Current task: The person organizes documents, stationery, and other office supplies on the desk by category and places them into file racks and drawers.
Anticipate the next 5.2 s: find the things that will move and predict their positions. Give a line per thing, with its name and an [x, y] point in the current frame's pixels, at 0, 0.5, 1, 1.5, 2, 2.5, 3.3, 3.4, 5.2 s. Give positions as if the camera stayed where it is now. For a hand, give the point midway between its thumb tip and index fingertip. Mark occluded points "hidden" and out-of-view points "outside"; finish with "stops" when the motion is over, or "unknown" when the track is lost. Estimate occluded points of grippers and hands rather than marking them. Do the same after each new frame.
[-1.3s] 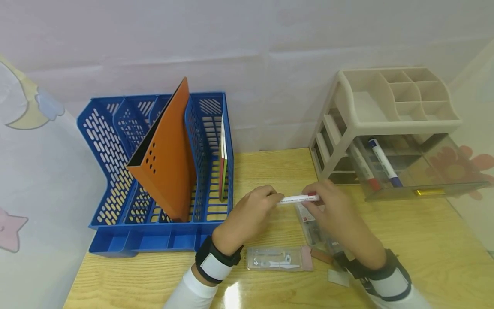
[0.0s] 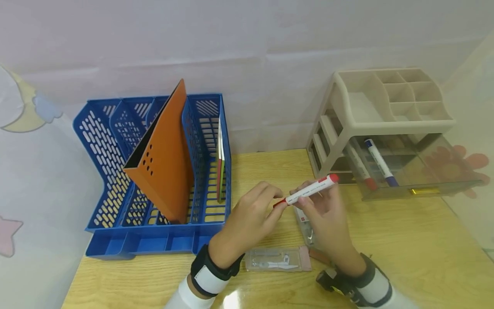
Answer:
white marker with red cap: [306, 192] [325, 196] [376, 195] [410, 193] [429, 190] [426, 167] [399, 162] stops
left hand: [290, 202] [278, 203] [277, 217] [271, 225] [272, 236] [285, 248] [283, 248] [282, 246] [314, 224]
right hand: [308, 191] [328, 192] [380, 190] [423, 180] [435, 172] [426, 157] [404, 155] [402, 155] [448, 202]

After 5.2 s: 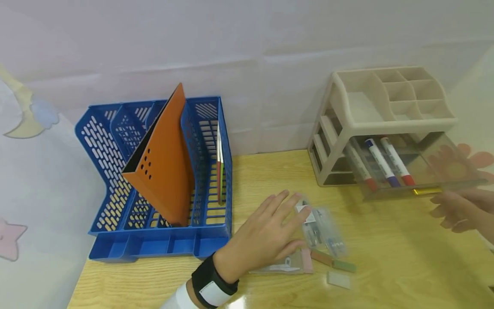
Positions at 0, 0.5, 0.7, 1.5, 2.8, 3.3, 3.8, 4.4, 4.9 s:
translucent top drawer with gold handle: [414, 167] [414, 166] [413, 165] [394, 150] [390, 141] stops
translucent middle drawer with gold handle: hidden hidden hidden [372, 165] [374, 163] [377, 166] [384, 176] [390, 183] [389, 184]
left hand: [314, 226] [316, 228] [315, 229] [305, 230] [293, 256] [290, 256] [287, 251] [288, 249] [295, 246]
right hand: [452, 201] [440, 198] [439, 193] [412, 156] [388, 167] [394, 174] [405, 193] [414, 215] [382, 240]

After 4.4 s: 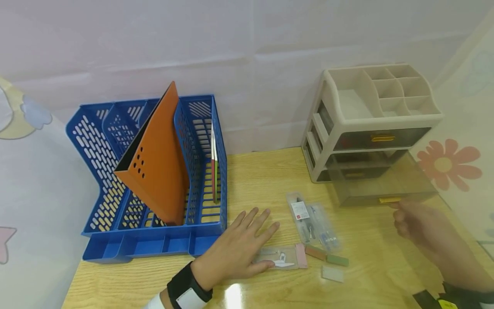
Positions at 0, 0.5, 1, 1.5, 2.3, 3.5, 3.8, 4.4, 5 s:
green and orange eraser: [337, 260] [337, 260] [337, 260] [333, 259] [341, 250] [372, 179] [359, 176] [348, 175] [345, 173]
left hand: [282, 245] [289, 242] [301, 243] [304, 244] [300, 242] [294, 252] [288, 254] [281, 253] [276, 248]
right hand: [404, 209] [374, 234] [339, 262] [333, 260] [345, 256] [376, 179] [364, 174] [353, 170] [351, 172]

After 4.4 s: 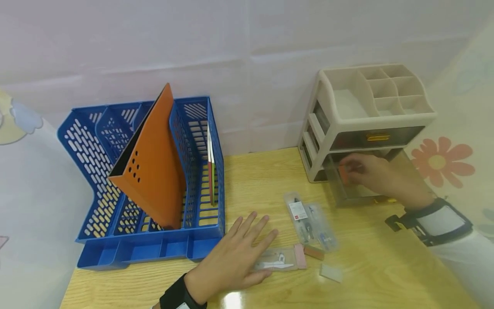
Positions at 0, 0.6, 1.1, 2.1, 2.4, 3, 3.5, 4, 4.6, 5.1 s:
pink eraser: [300, 257] [300, 257] [300, 257] [300, 257] [300, 257] [300, 257] [299, 259] [304, 255] [329, 234] [355, 200]
left hand: [280, 254] [275, 249] [274, 244] [282, 239] [286, 241] [288, 242] [288, 244] [290, 246] [292, 246] [288, 248]
right hand: [350, 169] [347, 171] [353, 175] [323, 222] [312, 242] [302, 264] [299, 259] [305, 254] [329, 232] [358, 204]

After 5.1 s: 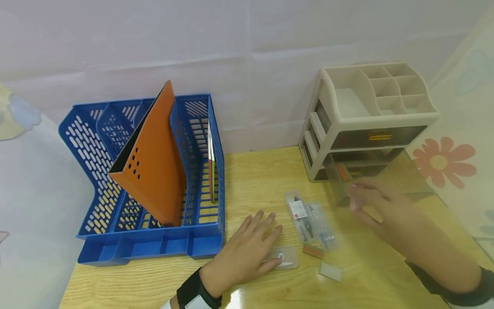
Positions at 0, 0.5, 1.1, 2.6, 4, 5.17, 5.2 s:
pink eraser: [355, 199] [366, 176] [359, 172] stops
white eraser: [331, 271] [331, 271] [331, 271] [331, 271] [327, 263] [383, 182] [383, 180]
left hand: [287, 246] [279, 249] [275, 250] [288, 236] [312, 237] [330, 219] [330, 219]
right hand: [358, 203] [368, 173] [364, 174] [345, 223] [330, 270] [383, 183] [384, 180]

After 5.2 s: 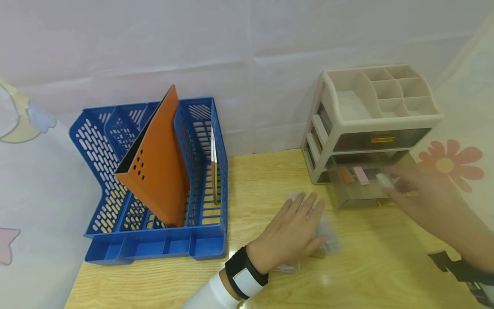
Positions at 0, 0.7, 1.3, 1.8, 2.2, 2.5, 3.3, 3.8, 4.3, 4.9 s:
white eraser: [384, 182] [376, 173] stops
left hand: [332, 221] [341, 206] [348, 207] [345, 212] [339, 218] [331, 234] [297, 254] [290, 252] [294, 247] [298, 241]
right hand: [386, 183] [378, 172] [375, 167] [385, 174] [363, 192] [350, 205] [325, 244] [318, 258] [317, 254] [322, 248]

